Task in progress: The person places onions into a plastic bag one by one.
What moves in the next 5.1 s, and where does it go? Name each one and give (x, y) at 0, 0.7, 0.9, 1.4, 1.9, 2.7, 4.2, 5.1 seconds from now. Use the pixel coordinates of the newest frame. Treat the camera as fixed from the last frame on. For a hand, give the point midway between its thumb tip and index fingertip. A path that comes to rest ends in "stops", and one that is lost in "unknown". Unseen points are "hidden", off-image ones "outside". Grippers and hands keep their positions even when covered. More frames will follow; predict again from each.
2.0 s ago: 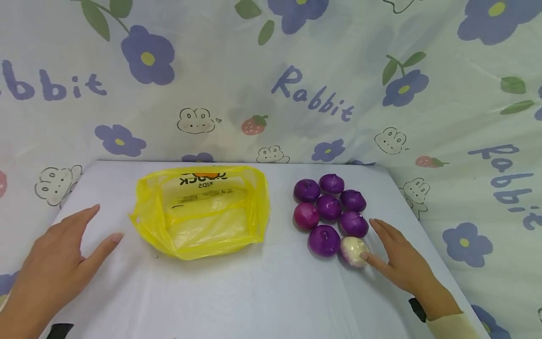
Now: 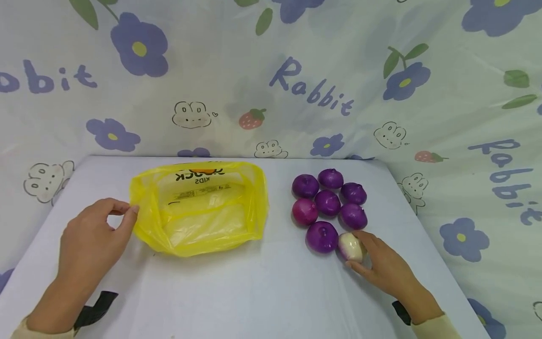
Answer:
peeled white onion: (351, 247) (352, 248) (353, 245) (349, 238) (335, 226) (290, 203) (243, 197) (221, 192)
left hand: (119, 212) (121, 210) (122, 210) (125, 210) (126, 211) (130, 214) (133, 219) (132, 221)
right hand: (343, 250) (344, 250) (343, 248) (340, 241) (326, 229) (282, 206) (233, 200) (209, 198)

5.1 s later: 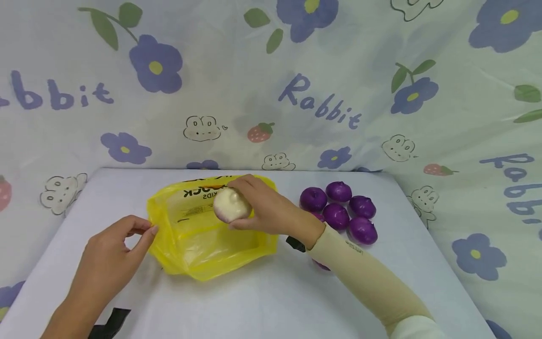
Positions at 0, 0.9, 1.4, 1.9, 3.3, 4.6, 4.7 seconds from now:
peeled white onion: (230, 204) (208, 208) (196, 215) (190, 214) (184, 210) stops
yellow plastic bag: (212, 230) (213, 236) (215, 242) stops
left hand: (143, 232) (145, 233) (147, 234) (147, 233) (153, 235) stops
right hand: (218, 210) (196, 211) (188, 217) (182, 215) stops

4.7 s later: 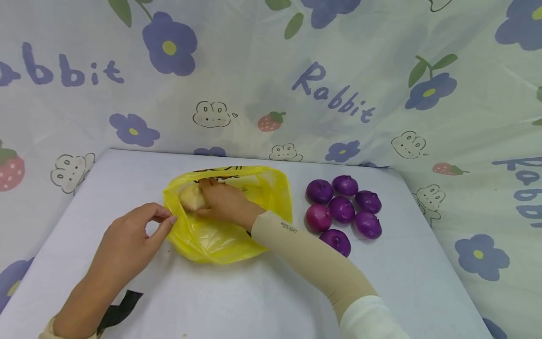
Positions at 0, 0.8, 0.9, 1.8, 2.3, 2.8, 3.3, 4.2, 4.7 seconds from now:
yellow plastic bag: (225, 228) (225, 226) (225, 225) (225, 217) stops
right hand: (187, 201) (197, 200) (197, 200) (208, 212) (221, 228) (238, 238) (269, 243) (324, 236) (327, 246)

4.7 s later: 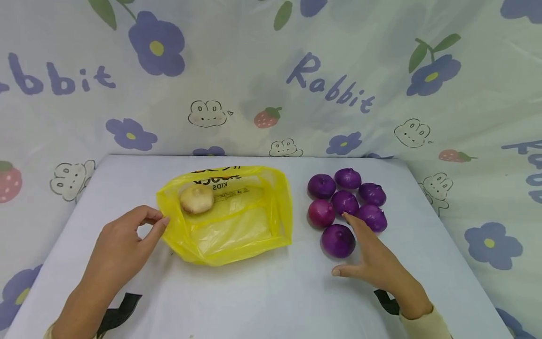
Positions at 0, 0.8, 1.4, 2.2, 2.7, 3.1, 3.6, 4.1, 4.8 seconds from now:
large purple onion: (338, 241) (338, 241) (334, 243) (331, 243) (323, 242) (312, 235) (305, 232) (293, 221) (260, 215)
right hand: (330, 243) (331, 244) (331, 245) (327, 247) (321, 247) (311, 240) (303, 231) (292, 218) (255, 212)

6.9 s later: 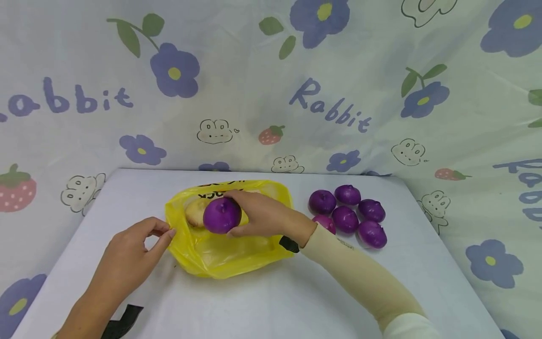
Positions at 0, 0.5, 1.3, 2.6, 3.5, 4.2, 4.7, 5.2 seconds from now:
large purple onion: (222, 215) (221, 208) (226, 200) stops
yellow plastic bag: (228, 237) (229, 234) (230, 229) (229, 229) (226, 227) (225, 227) (229, 226) (230, 226)
right hand: (215, 217) (215, 210) (221, 201) (221, 203) (211, 217) (222, 232) (265, 232) (294, 226)

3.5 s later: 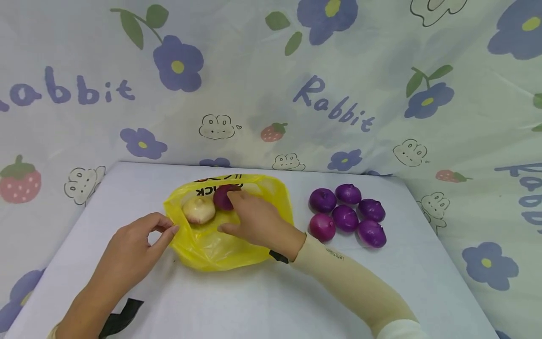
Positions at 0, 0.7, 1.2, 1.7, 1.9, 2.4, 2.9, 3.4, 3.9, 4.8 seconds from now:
right hand: (213, 213) (223, 229) (267, 229) (295, 225) (303, 223) (320, 224) (323, 227) (324, 226) (320, 225) (311, 228)

